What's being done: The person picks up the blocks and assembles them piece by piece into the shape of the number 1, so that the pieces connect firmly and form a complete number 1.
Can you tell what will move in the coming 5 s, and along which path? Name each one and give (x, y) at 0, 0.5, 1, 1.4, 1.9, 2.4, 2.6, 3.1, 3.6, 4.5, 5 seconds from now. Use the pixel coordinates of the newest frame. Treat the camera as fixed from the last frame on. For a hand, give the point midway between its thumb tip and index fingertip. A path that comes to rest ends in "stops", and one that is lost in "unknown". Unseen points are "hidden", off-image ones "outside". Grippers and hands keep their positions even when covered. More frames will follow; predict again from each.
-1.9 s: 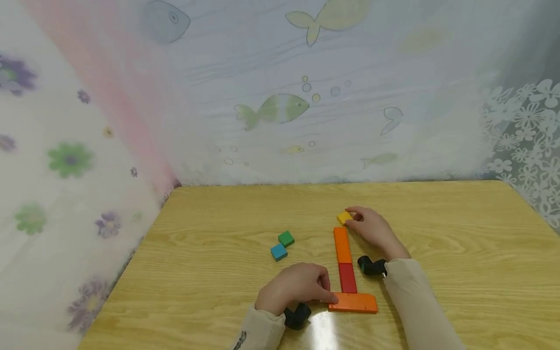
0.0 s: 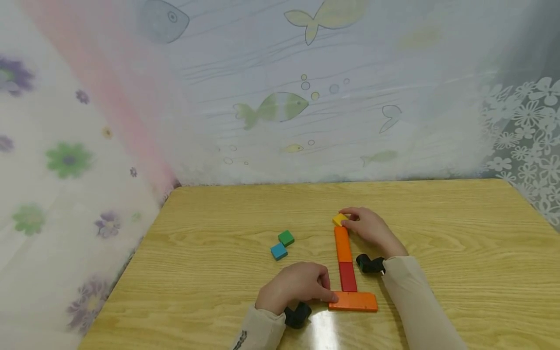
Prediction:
left hand: (330, 296) (330, 295) (330, 295) (330, 294) (329, 287) (306, 250) (288, 240) (278, 242) (281, 248) (284, 256) (287, 252)

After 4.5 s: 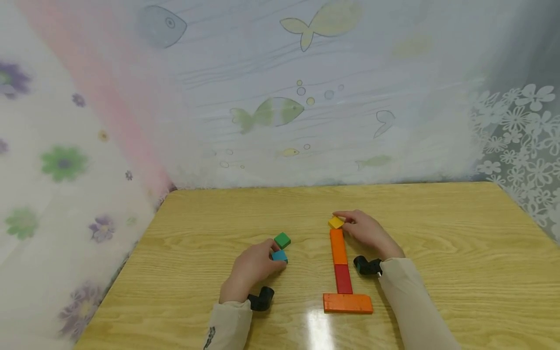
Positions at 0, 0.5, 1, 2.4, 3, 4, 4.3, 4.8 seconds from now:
blue square block: (279, 257) (283, 253) (291, 250) (312, 231) (318, 224) (321, 225) stops
left hand: (280, 258) (283, 254) (291, 252) (312, 233) (317, 226) stops

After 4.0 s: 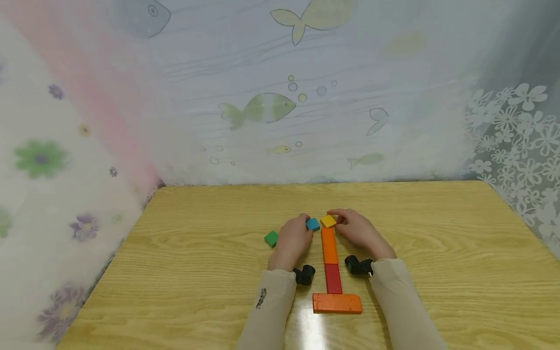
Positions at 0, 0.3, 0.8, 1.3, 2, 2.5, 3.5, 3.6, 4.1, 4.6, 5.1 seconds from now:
left hand: (308, 224) (309, 222) (311, 222) (314, 223) (315, 223) (315, 221) (297, 220) (290, 218) (270, 225) (267, 231) (269, 236)

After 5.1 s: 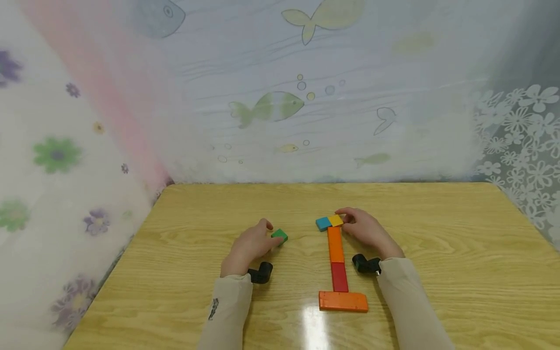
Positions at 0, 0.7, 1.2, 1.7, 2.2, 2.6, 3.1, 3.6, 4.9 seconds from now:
green square block: (279, 236) (280, 237) (282, 236) (283, 234) (289, 230) (297, 231) (305, 235) (306, 233) (313, 230)
left hand: (275, 234) (280, 237) (281, 237) (281, 234) (288, 230) (295, 232) (302, 235) (303, 232) (311, 229)

